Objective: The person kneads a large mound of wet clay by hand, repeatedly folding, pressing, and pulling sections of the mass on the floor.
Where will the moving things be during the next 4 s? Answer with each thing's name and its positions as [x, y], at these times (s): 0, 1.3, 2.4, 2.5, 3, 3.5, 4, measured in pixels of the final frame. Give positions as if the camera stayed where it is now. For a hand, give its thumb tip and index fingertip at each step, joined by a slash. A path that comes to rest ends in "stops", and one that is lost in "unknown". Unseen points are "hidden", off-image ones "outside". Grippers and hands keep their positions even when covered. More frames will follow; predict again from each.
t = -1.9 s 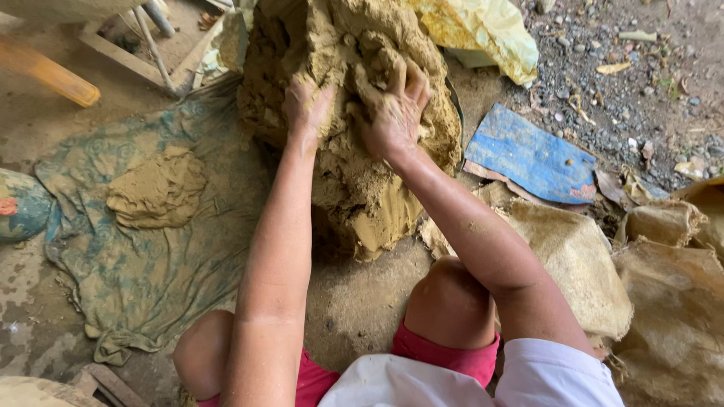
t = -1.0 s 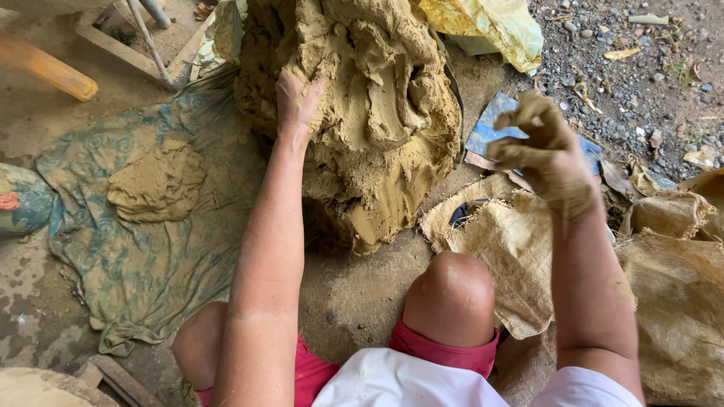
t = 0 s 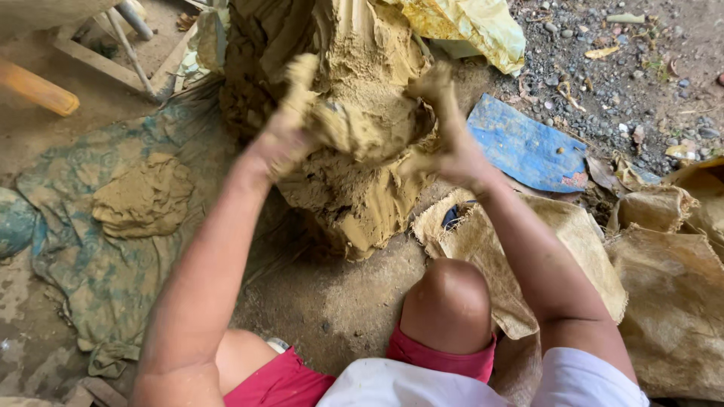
lump of wet ochre clay: [356, 122] [365, 85] [365, 52] [371, 88] [374, 95] [377, 125] [364, 50]
left hand: [321, 119]/[309, 62] [357, 116]/[327, 54] [326, 96]/[320, 53] [357, 154]/[327, 57] [318, 108]/[336, 76] [340, 173]/[330, 91] [311, 54]/[315, 55]
right hand: [392, 178]/[398, 93] [391, 102]/[411, 49] [398, 78]/[418, 12] [388, 127]/[413, 58] [391, 124]/[408, 62] [396, 171]/[418, 95] [389, 75]/[395, 37]

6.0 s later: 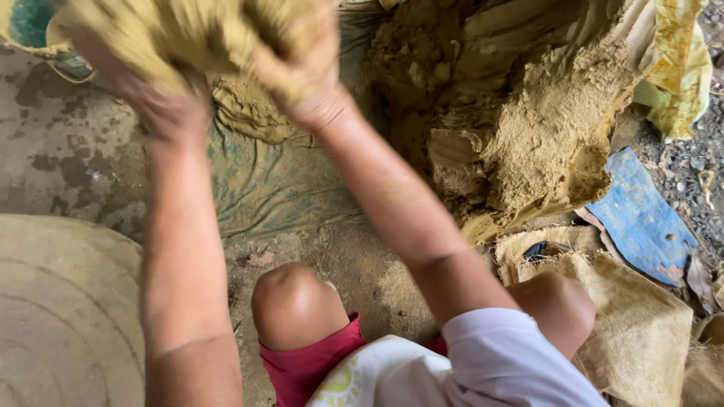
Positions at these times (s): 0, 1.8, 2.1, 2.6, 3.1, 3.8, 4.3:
lump of wet ochre clay: [198, 32] [265, 87] [268, 109] stops
left hand: [205, 92]/[177, 54] [315, 95]/[301, 58] [387, 126]/[378, 71] [388, 126]/[379, 77] [383, 109]/[378, 76] [378, 110]/[373, 84] [358, 144]/[344, 121]

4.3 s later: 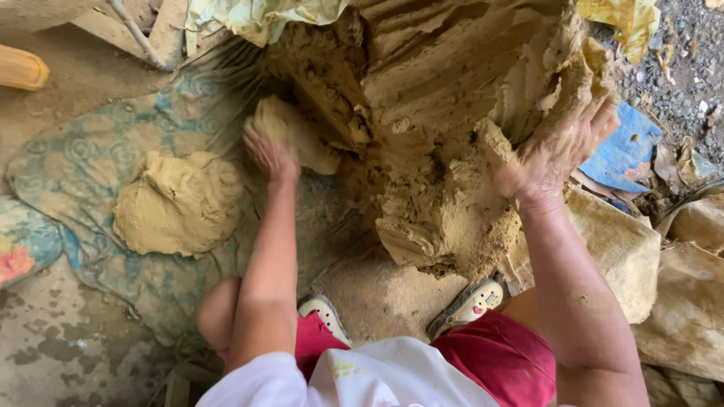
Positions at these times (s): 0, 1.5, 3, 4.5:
lump of wet ochre clay: [292, 133] [300, 152] [276, 252] [496, 151]
left hand: [287, 137]/[257, 117] [340, 119]/[321, 108] [288, 253]/[265, 259] [458, 157]/[473, 153]
right hand: [487, 129]/[588, 71] [507, 123]/[591, 76] [442, 120]/[512, 48] [518, 170]/[527, 142]

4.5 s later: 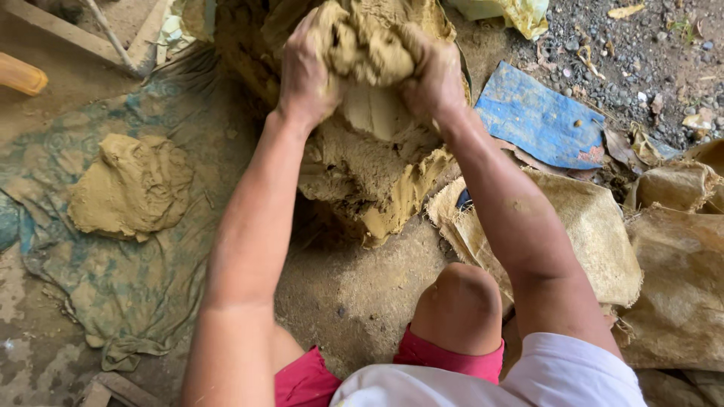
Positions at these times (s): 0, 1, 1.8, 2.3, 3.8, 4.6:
lump of wet ochre clay: [368, 43] [369, 87] [353, 55] [367, 65] [363, 95] [362, 83]
left hand: [337, 47]/[340, 32] [356, 146]/[311, 76] [281, 34]/[283, 12] [328, 107]/[309, 46] [322, 107]/[328, 66] [333, 105]/[327, 54]
right hand: [403, 72]/[394, 39] [429, 91]/[419, 53] [390, 107]/[418, 55] [424, 84]/[477, 13] [380, 122]/[385, 58] [389, 89]/[389, 42]

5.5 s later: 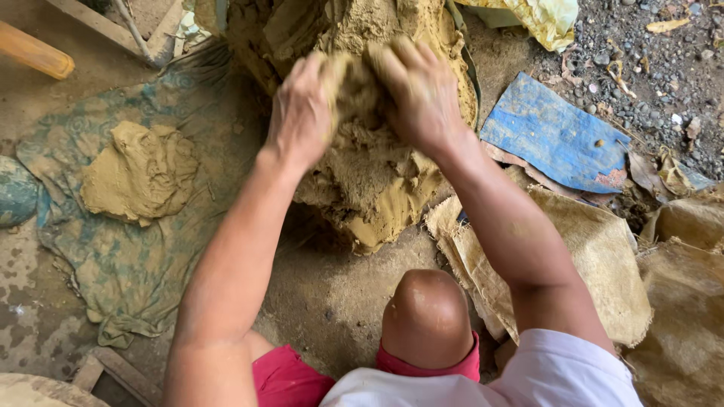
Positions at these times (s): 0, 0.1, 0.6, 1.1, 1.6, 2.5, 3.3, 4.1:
lump of wet ochre clay: [356, 88] [358, 50] [361, 146] [348, 90] [381, 85] [365, 134] [372, 126] [372, 138]
left hand: [322, 87]/[336, 60] [316, 56]/[320, 35] [344, 164]/[346, 107] [336, 105]/[316, 43] [340, 105]/[333, 55] [302, 201]/[218, 171] [358, 139]/[325, 88] [373, 188]/[336, 92]
right hand: [384, 88]/[375, 52] [386, 52]/[377, 20] [377, 173]/[374, 142] [377, 120]/[378, 49] [416, 102]/[440, 61] [358, 169]/[333, 117] [387, 141]/[408, 83] [379, 183]/[407, 98]

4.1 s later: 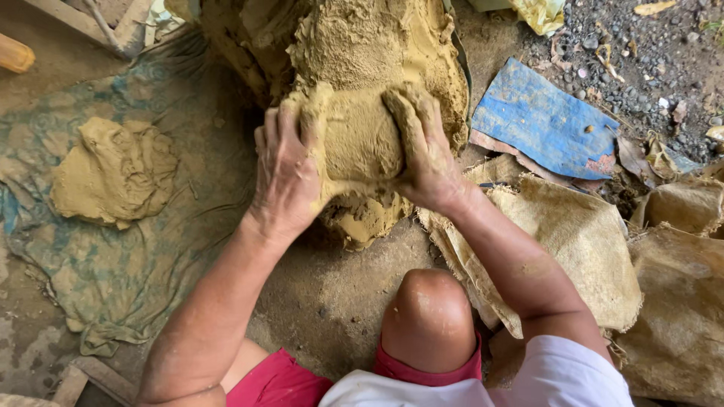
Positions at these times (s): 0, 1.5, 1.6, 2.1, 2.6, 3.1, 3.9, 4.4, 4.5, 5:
lump of wet ochre clay: [360, 138] [347, 96] [348, 149] [347, 46] [349, 155] [344, 55] [328, 32] [330, 53] stops
left hand: [363, 189]/[320, 91] [335, 146]/[292, 54] [326, 182]/[297, 94] [303, 57]/[300, 28] [353, 212]/[333, 147] [306, 70]/[286, 25] [336, 155]/[287, 71] [307, 93]/[291, 57] [303, 89]/[287, 54] [307, 93]/[278, 56]
right hand: [369, 183]/[395, 94] [371, 135]/[376, 62] [376, 186]/[396, 101] [376, 63]/[367, 15] [372, 195]/[368, 154] [381, 90]/[383, 15] [385, 24]/[379, 11] [383, 119]/[379, 105] [354, 145]/[348, 124] [381, 133]/[342, 124]

